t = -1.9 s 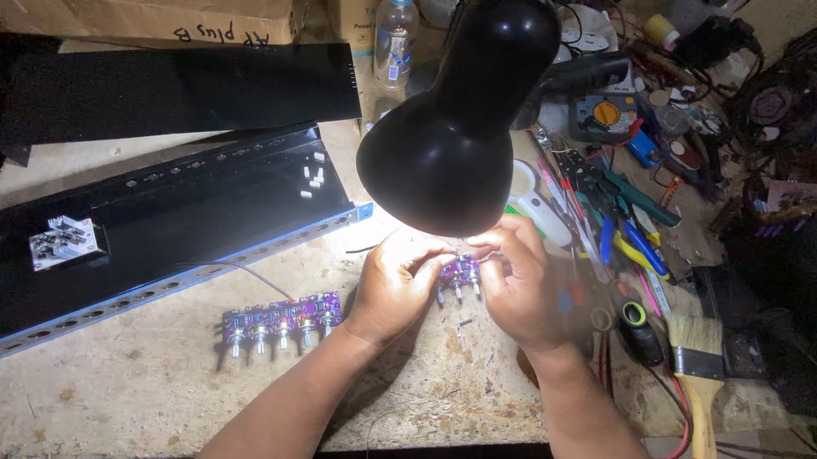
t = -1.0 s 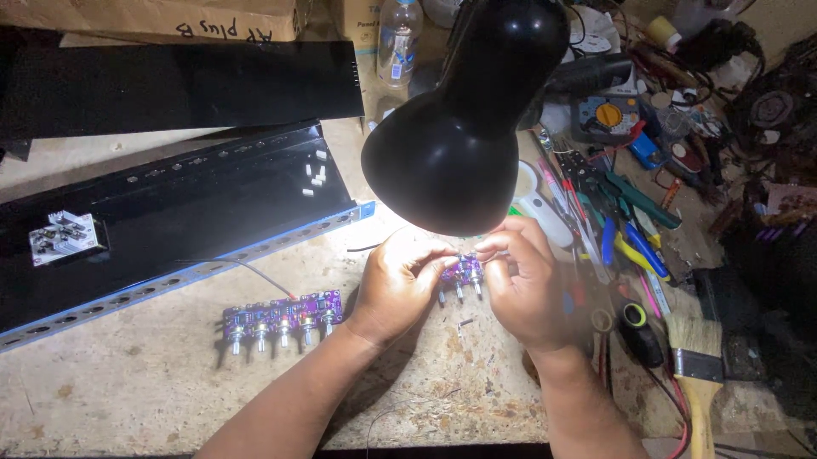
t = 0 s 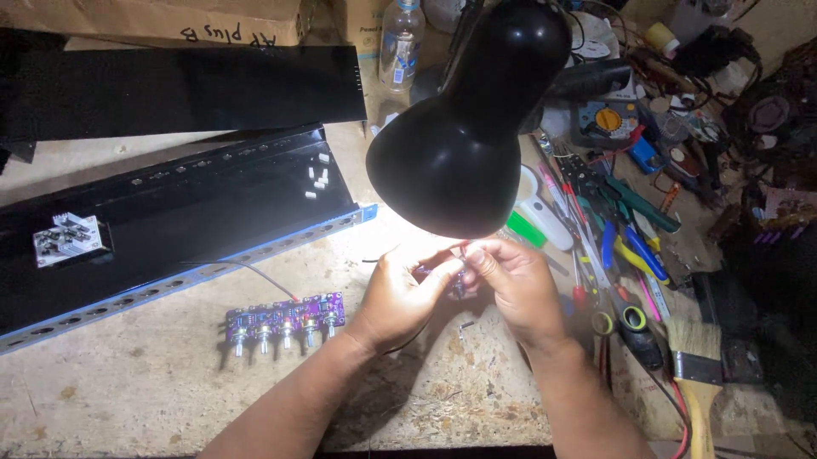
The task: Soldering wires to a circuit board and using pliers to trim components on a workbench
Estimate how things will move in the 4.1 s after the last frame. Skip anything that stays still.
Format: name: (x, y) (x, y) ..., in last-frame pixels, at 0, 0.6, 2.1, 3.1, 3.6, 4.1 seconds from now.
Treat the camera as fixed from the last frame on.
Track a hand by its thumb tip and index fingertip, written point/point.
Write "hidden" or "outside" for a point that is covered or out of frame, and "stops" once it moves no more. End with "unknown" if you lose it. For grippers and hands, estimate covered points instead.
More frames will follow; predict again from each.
purple circuit board with five knobs: (456, 274) (454, 271) (438, 293) (444, 291) (451, 283) (441, 282)
long dark cable with stripped ends: (397, 348) (392, 354) (378, 411) (392, 406) (398, 391) (389, 389)
left hand: (466, 264)/(469, 252) (447, 248)/(445, 250) (412, 296)/(417, 294) (424, 284)/(428, 276) (431, 274)/(438, 266) (425, 273)/(426, 266)
right hand: (470, 246)/(463, 254) (469, 247)/(464, 253) (453, 296)/(454, 297) (459, 277)/(454, 278) (472, 254)/(465, 274) (453, 264)/(451, 260)

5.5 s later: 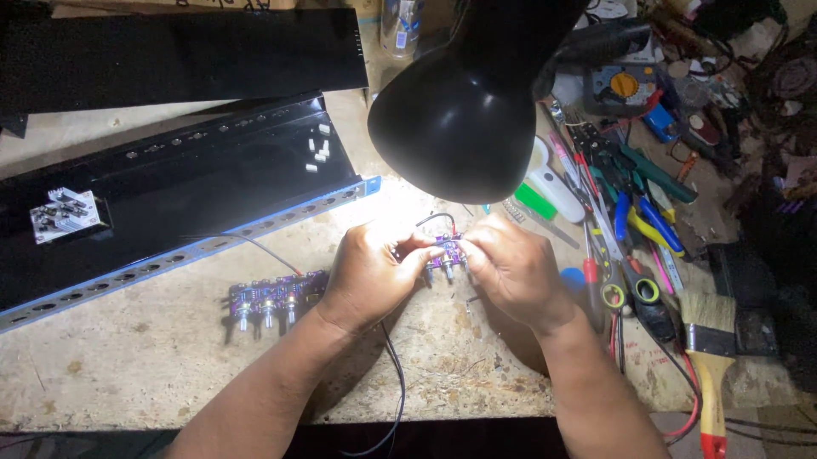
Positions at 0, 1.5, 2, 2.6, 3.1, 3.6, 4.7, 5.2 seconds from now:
long dark cable with stripped ends: (398, 370) (406, 308) (437, 261) (438, 249) (423, 243) (416, 248) (427, 216) (423, 206)
left hand: (430, 251)/(434, 241) (414, 211)/(412, 212) (357, 172)/(352, 180) (316, 153)/(314, 168) (246, 133)/(246, 155) (230, 127)/(229, 155) (206, 125)/(214, 154) (207, 126)/(208, 155)
right hand: (465, 244)/(460, 247) (412, 299)/(412, 277) (447, 276)/(441, 266) (462, 269)/(458, 262) (478, 272)/(472, 265) (491, 295)/(480, 282) (508, 248)/(504, 233) (503, 247)/(502, 237)

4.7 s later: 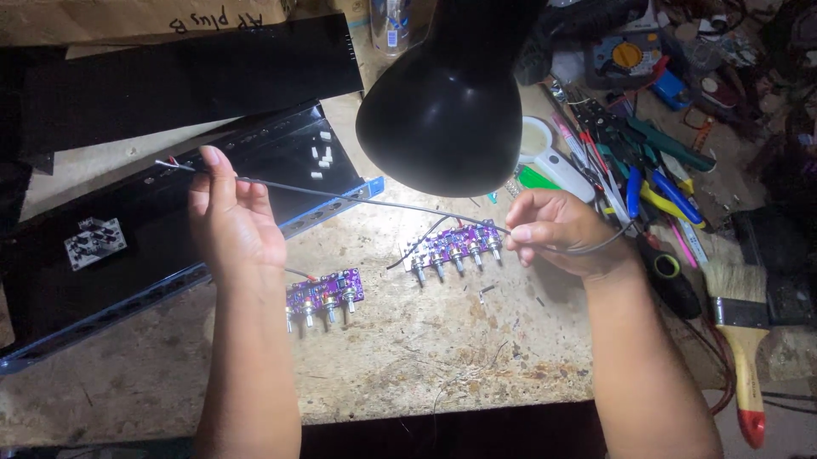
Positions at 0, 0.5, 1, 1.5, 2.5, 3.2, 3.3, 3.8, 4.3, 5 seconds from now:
long dark cable with stripped ends: (428, 212) (423, 202) (449, 203) (462, 201) (479, 199) (354, 179) (352, 176) (472, 210) (471, 210) (449, 210)
left hand: (207, 146)/(218, 173) (208, 147)/(213, 174) (211, 147)/(219, 175) (217, 148)/(224, 175) (230, 149)/(233, 181) (241, 150)/(244, 170) (243, 148)/(248, 165) (430, 230)/(431, 248) (487, 274)/(451, 269) (413, 205)/(379, 220)
right hand: (514, 235)/(509, 220) (508, 234)/(506, 225) (505, 230)/(500, 221) (501, 237)/(499, 222) (504, 223)/(502, 215) (499, 217)/(498, 200) (497, 221)/(497, 207) (482, 215)/(484, 206) (501, 202)/(507, 195) (492, 209)/(499, 201)

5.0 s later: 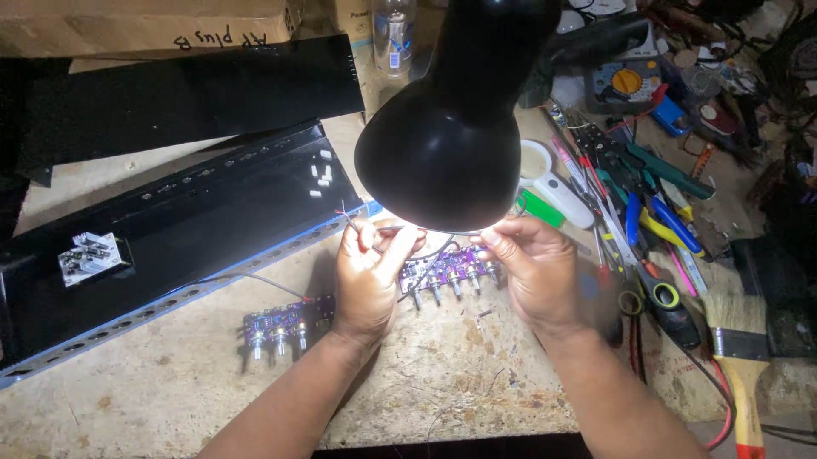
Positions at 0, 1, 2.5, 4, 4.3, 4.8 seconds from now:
long dark cable with stripped ends: (447, 233) (363, 280) hidden (424, 347) (420, 348) (425, 363)
left hand: (411, 228)/(376, 242) (294, 207)/(317, 229) (413, 346)/(411, 333) (419, 362)/(437, 361) (429, 375)/(432, 371) (423, 376)/(427, 377)
right hand: (491, 232)/(498, 225) (500, 362)/(499, 354) (445, 287)/(446, 279) (454, 369)/(455, 335) (446, 378)/(441, 353) (474, 346)/(478, 354)

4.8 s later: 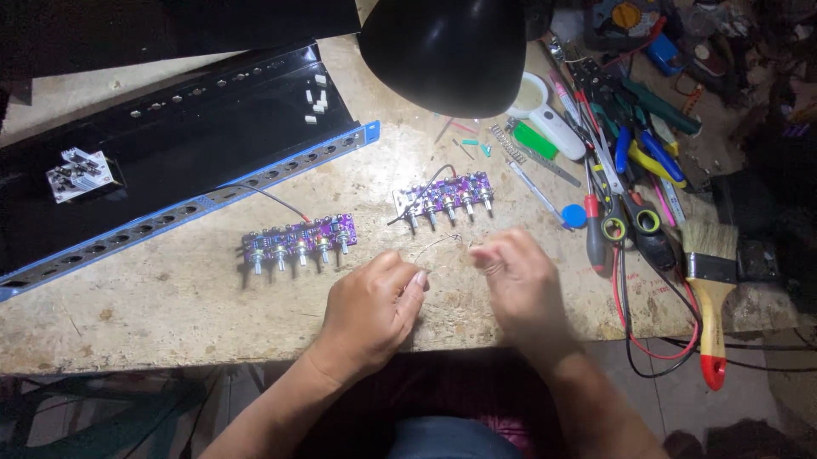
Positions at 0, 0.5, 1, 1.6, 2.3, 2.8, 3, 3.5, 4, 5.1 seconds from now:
long dark cable with stripped ends: (423, 269) (421, 247) (428, 249) (427, 249) (431, 242) stops
soldering iron with gray and black handle: hidden hidden hidden hidden hidden (594, 307) (547, 295) (534, 296) (532, 294) (513, 301)
left hand: (421, 278)/(423, 284) (416, 248)/(421, 241) (426, 255)/(429, 245) (424, 258)/(427, 249) (428, 249)/(429, 242) stops
right hand: (469, 250)/(472, 261) (521, 246)/(520, 244) (446, 261)/(448, 238) (563, 227)/(548, 217) outside (599, 317)/(609, 298) (554, 311)/(561, 296) (537, 311)/(546, 295) (534, 308)/(546, 294) (516, 324)/(528, 311)

